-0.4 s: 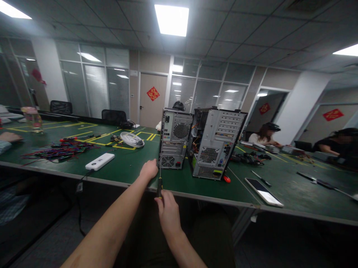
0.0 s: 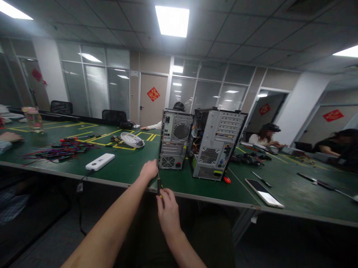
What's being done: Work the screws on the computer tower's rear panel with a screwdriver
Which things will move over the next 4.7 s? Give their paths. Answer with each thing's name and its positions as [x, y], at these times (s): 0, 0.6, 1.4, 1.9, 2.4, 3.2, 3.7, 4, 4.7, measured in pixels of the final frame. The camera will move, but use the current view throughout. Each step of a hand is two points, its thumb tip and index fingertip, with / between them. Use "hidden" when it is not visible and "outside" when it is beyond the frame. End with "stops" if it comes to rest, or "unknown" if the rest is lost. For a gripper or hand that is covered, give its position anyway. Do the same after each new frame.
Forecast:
left hand: [155, 165]/[156, 165] [157, 166]/[157, 166] [162, 168]/[158, 165] stops

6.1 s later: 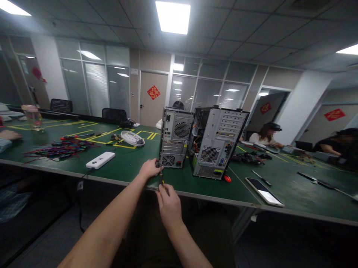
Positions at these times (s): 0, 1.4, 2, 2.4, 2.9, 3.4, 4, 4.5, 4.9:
yellow and black screwdriver: [163, 182] [162, 181] [162, 182] [163, 177] stops
right hand: [159, 192]/[158, 185] [160, 191]/[158, 183] [161, 188]/[161, 187] [165, 185]/[162, 181] [160, 184]/[161, 179] [162, 184]/[162, 178] [161, 185]/[161, 180] [161, 185]/[160, 181] [161, 182]/[163, 176]

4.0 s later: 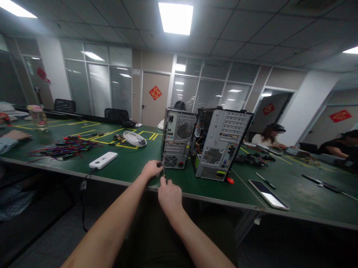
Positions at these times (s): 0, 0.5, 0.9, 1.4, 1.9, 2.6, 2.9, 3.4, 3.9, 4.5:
yellow and black screwdriver: [165, 177] [164, 177] [164, 177] [164, 176] [167, 179] [168, 178] [168, 181] [186, 169] [189, 162] [191, 168]
right hand: [163, 186]/[163, 180] [163, 186]/[162, 182] [163, 183]/[165, 177] [164, 185]/[163, 180] [167, 180]/[166, 180] [166, 179]/[168, 181] [168, 185]/[167, 183] [183, 174]/[184, 173] [184, 167]/[184, 164] [187, 173]/[186, 172]

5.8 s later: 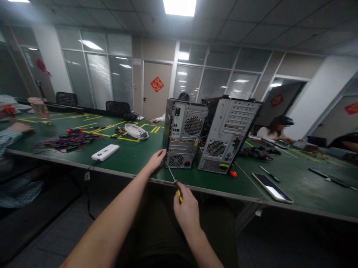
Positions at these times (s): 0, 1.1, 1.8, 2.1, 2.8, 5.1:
right hand: [179, 192]/[176, 182] [176, 191]/[174, 180] [173, 191]/[172, 182] [174, 192]/[172, 182] [178, 190]/[176, 181] [169, 189]/[174, 188]

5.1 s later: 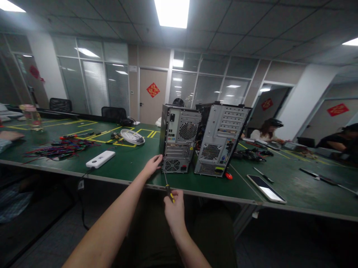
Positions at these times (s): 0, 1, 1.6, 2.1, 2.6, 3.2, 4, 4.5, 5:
right hand: [166, 194]/[171, 193] [168, 187]/[170, 193] stops

